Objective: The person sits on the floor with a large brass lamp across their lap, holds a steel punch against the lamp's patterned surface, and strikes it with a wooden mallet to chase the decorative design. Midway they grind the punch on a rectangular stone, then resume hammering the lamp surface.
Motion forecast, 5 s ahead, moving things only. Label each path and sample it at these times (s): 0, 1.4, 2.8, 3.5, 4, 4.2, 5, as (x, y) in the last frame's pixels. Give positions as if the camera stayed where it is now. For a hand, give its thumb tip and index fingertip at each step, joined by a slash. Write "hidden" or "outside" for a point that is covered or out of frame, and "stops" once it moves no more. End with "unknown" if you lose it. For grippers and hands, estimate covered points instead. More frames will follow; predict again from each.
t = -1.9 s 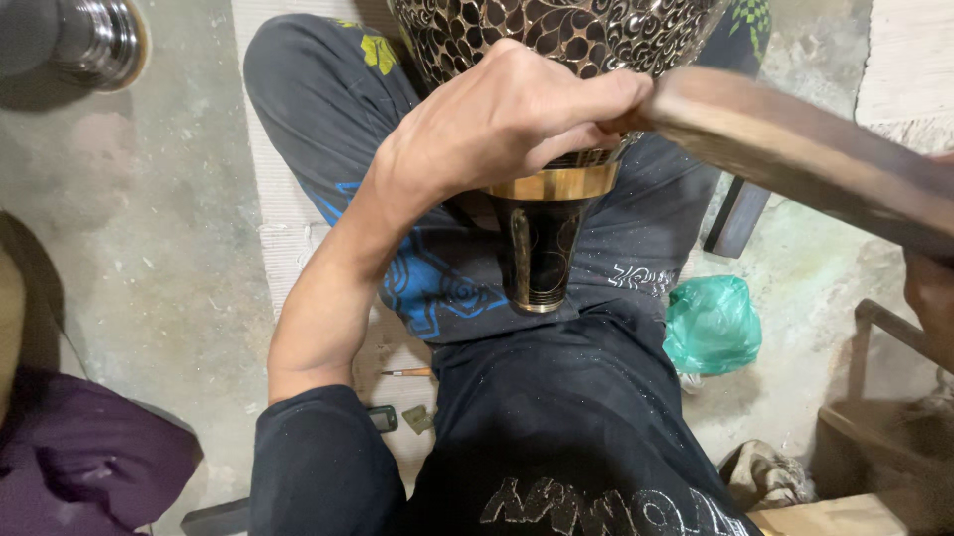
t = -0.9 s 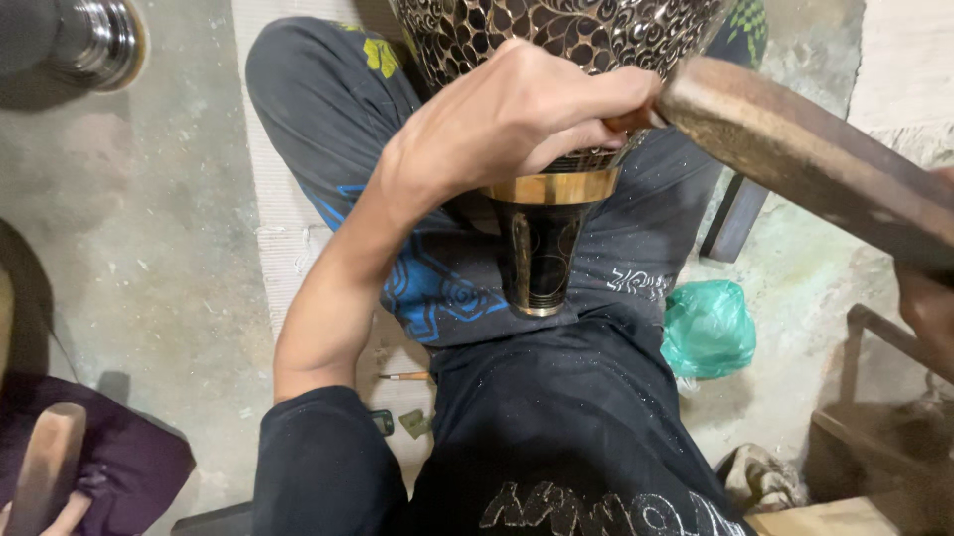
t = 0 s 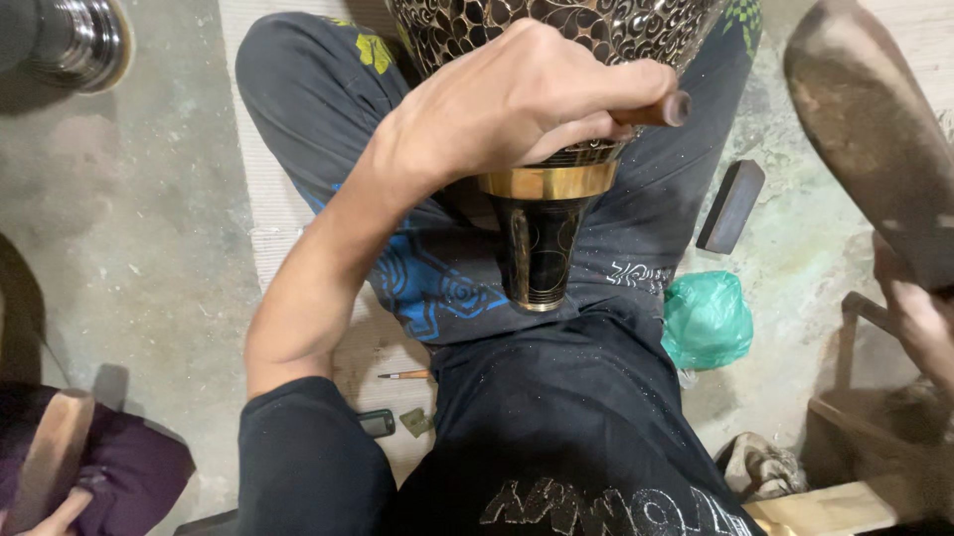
flat wooden mallet: (887, 156) (917, 233) hidden (830, 162) (651, 143) (637, 129) (667, 158)
steel punch with orange handle: (644, 112) (648, 113) (652, 88) (523, 27) (493, 156) (470, 159) (435, 156)
large black patterned brass lamp: (552, 18) (552, 18) (552, 18) (552, 18) (500, 49) (496, 52) (504, 48)
left hand: (614, 129)/(656, 103) (618, 139)/(666, 98) (622, 114)/(678, 71) (545, 66)/(541, 13) (522, 138)/(505, 129) (496, 136)/(470, 122) (434, 154)/(417, 136)
right hand: (869, 257)/(871, 268) (852, 279)/(857, 256) (852, 273)/(869, 231) (742, 255)/(772, 230) (666, 219)/(702, 152) (688, 197)/(700, 126) (736, 166)/(723, 114)

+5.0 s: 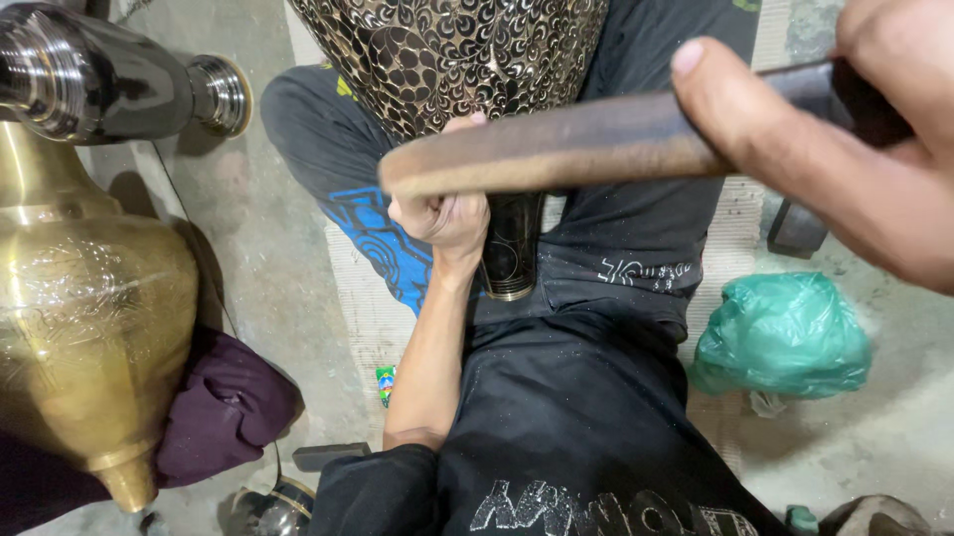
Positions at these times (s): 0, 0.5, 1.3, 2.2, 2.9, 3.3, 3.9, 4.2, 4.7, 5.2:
flat wooden mallet: (656, 137) (627, 183) (645, 152) (627, 182) (612, 165) (596, 184) (652, 65) (679, 131) (731, 182) (737, 225)
steel punch with orange handle: (454, 157) (446, 157) hidden (458, 161) (461, 159) (463, 157) (385, 128) (557, 111) (562, 122) (559, 130)
large black patterned brass lamp: (462, 52) (462, 52) (462, 52) (462, 52) (462, 52) (462, 52) (442, 39) (442, 8) stops
left hand: (462, 154)/(443, 140) (485, 141)/(451, 136) (474, 165)/(460, 141) (490, 166)/(460, 145) (496, 158)/(472, 139) (496, 150)/(471, 139) (431, 113)/(392, 104) (553, 143)/(565, 100) (547, 154)/(584, 109) (537, 162)/(551, 118)
right hand: (767, 136)/(703, 78) (786, 155)/(716, 102) (793, 150)/(709, 112) (783, 146)/(697, 108) (763, 147)/(669, 92) (748, 152)/(667, 107) (756, 142)/(800, 72) (654, 211)/(697, 190) (673, 258)/(720, 232) (668, 278)/(706, 262)

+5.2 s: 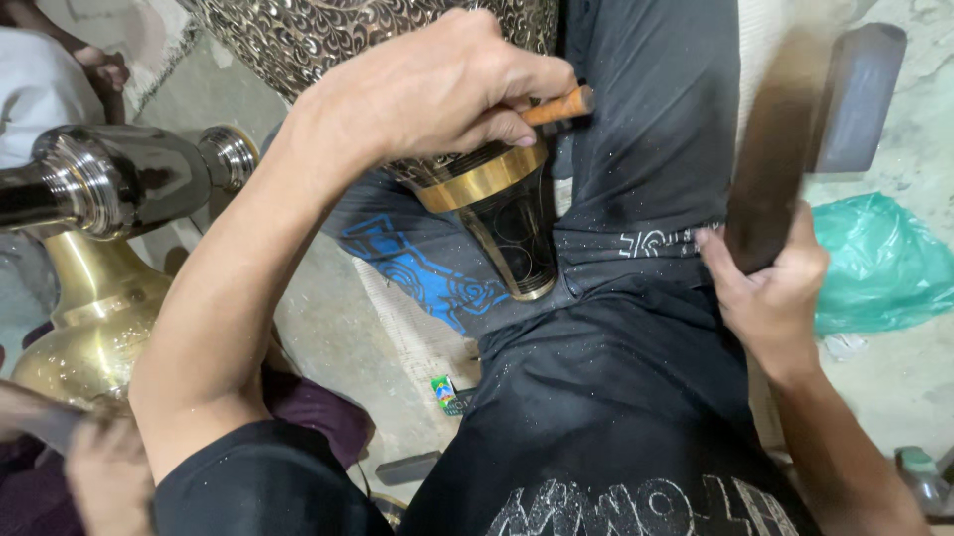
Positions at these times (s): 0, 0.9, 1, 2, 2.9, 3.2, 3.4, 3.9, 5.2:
flat wooden mallet: (772, 156) (766, 141) (840, 119) (688, 154) (706, 168) (686, 178) (725, 154) (699, 173) (703, 149)
steel punch with orange handle: (549, 110) (540, 102) (534, 104) (544, 102) (553, 103) (548, 103) (553, 81) (543, 101) (545, 93)
left hand: (534, 148)/(537, 100) (533, 138)/(556, 90) (530, 140)/(553, 92) (545, 135)/(564, 89) (546, 137)/(575, 86) (544, 132)/(568, 78) (547, 127)/(555, 58) (533, 137)/(565, 83) (538, 132)/(552, 79)
right hand: (706, 230)/(745, 203) (728, 221)/(765, 194) (720, 220)/(757, 196) (718, 217)/(760, 174) (708, 231)/(739, 211) (716, 241)/(747, 201) (712, 236)/(748, 207) (725, 222)/(754, 200) (725, 220)/(769, 169)

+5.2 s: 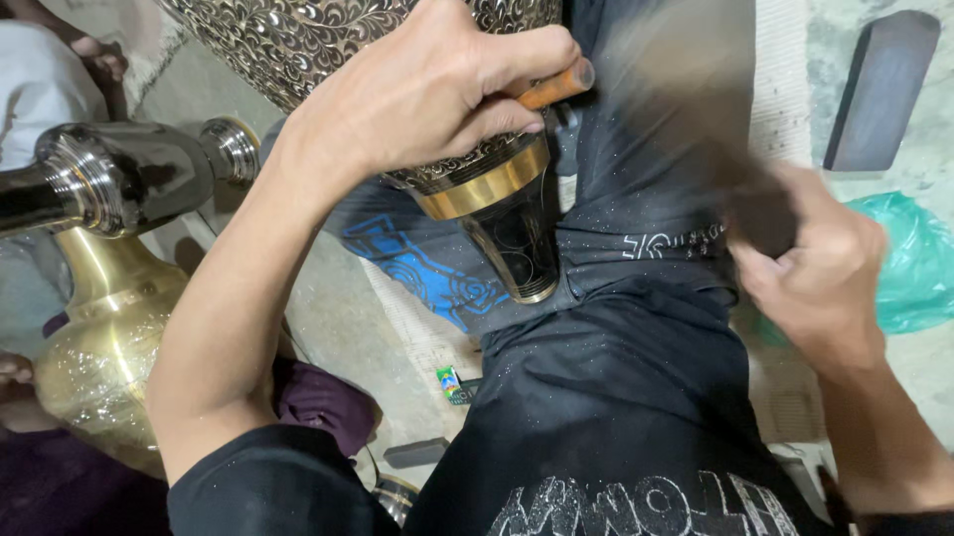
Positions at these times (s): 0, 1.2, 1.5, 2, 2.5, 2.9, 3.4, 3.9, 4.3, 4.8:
flat wooden mallet: (715, 141) (724, 141) (768, 115) (804, 87) (919, 105) (860, 78) (813, 75) (712, 96) (743, 77) (713, 90)
steel punch with orange handle: (549, 89) (552, 88) (525, 60) (522, 78) (512, 84) (511, 75) (514, 78) (507, 80) (517, 71) (509, 79)
left hand: (541, 130)/(556, 75) (550, 122)/(549, 74) (521, 106)/(529, 43) (523, 111)/(524, 70) (517, 111)/(509, 72) (517, 106)/(504, 66) (522, 109)/(495, 78) (524, 101)/(504, 70) stops
right hand: (736, 216)/(784, 164) (735, 217)/(762, 184) (722, 212)/(766, 197) (789, 172)/(810, 125) (822, 179)/(828, 172) (784, 179)/(830, 147) (808, 181)/(810, 121) (808, 171)/(805, 110) (812, 184)/(822, 97) (816, 175)/(811, 101)

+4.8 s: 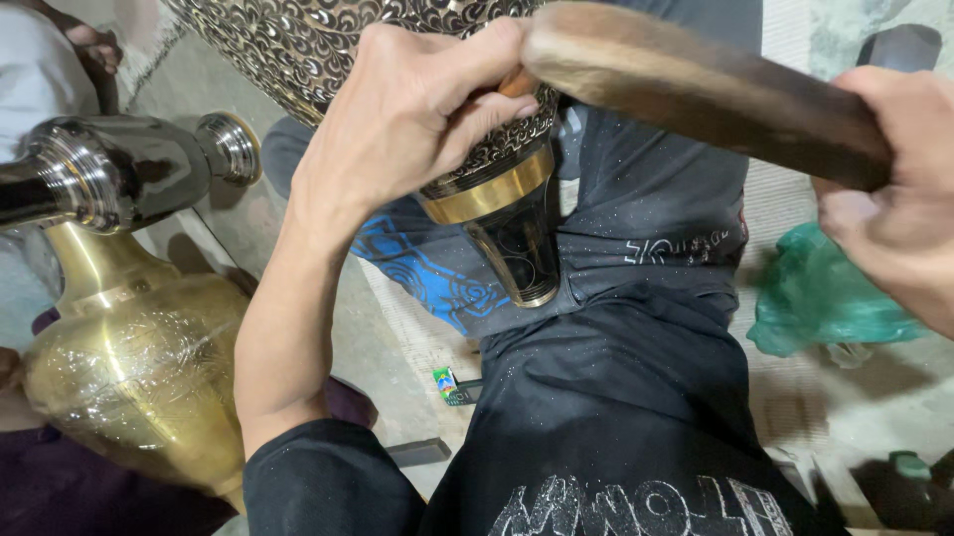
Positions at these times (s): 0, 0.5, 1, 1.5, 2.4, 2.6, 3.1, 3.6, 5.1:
flat wooden mallet: (715, 97) (710, 112) (648, 138) (751, 133) (685, 116) (709, 125) (741, 106) (725, 66) (582, 94)
steel punch with orange handle: (516, 83) (521, 83) (563, 81) (573, 96) (558, 58) (562, 63) outside (338, 97) (628, 211)
left hand: (532, 105)/(505, 77) (526, 114)/(522, 71) (553, 125)/(561, 63) (559, 129)/(566, 76) (540, 110)/(545, 44) (552, 111)/(534, 55) outside (382, 99)/(343, 79) (612, 213)/(620, 184)
right hand: (815, 184)/(812, 111) (792, 204)/(805, 121) (666, 203)/(692, 149) (703, 212)/(743, 188) (681, 201)/(714, 156) (717, 197)/(756, 171) (707, 202)/(742, 167) (717, 173)/(769, 100) (633, 229)/(634, 207)

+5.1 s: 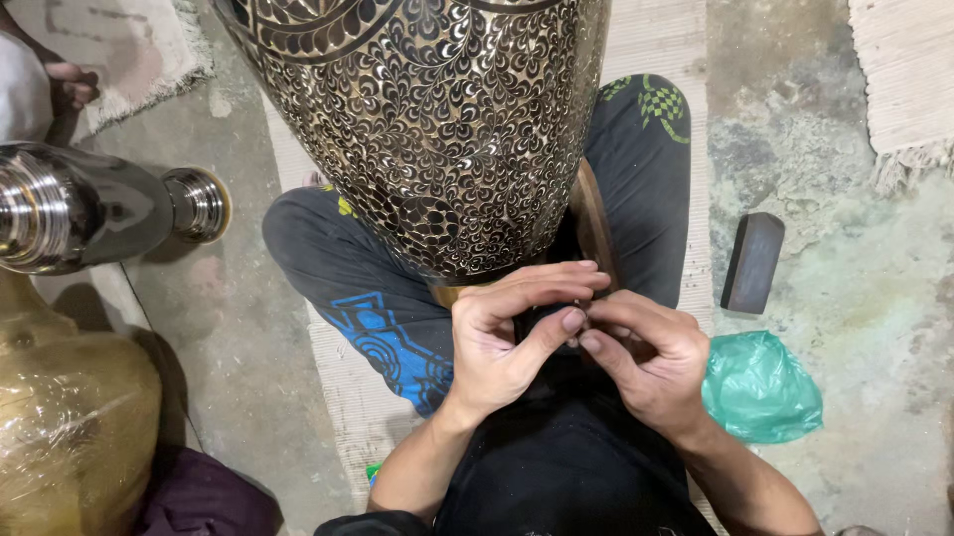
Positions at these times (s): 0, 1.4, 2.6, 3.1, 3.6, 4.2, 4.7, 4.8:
steel punch with orange handle: (586, 316) (626, 351) (589, 336) (591, 338) (600, 328) (707, 318) (683, 336) (682, 337)
left hand: (579, 316)/(587, 293) (574, 319)/(586, 305) (585, 326)/(591, 312) (583, 327)/(589, 312) (589, 319)/(596, 302) (592, 370)/(608, 329) (575, 388)/(590, 353) (574, 388)/(590, 350)
right hand: (585, 332)/(586, 314) (591, 344)/(610, 319) (597, 348)/(588, 331) (601, 344)/(587, 328) (597, 344)/(597, 310) (698, 300)/(705, 295) (680, 323)/(690, 315) (679, 323)/(689, 318)

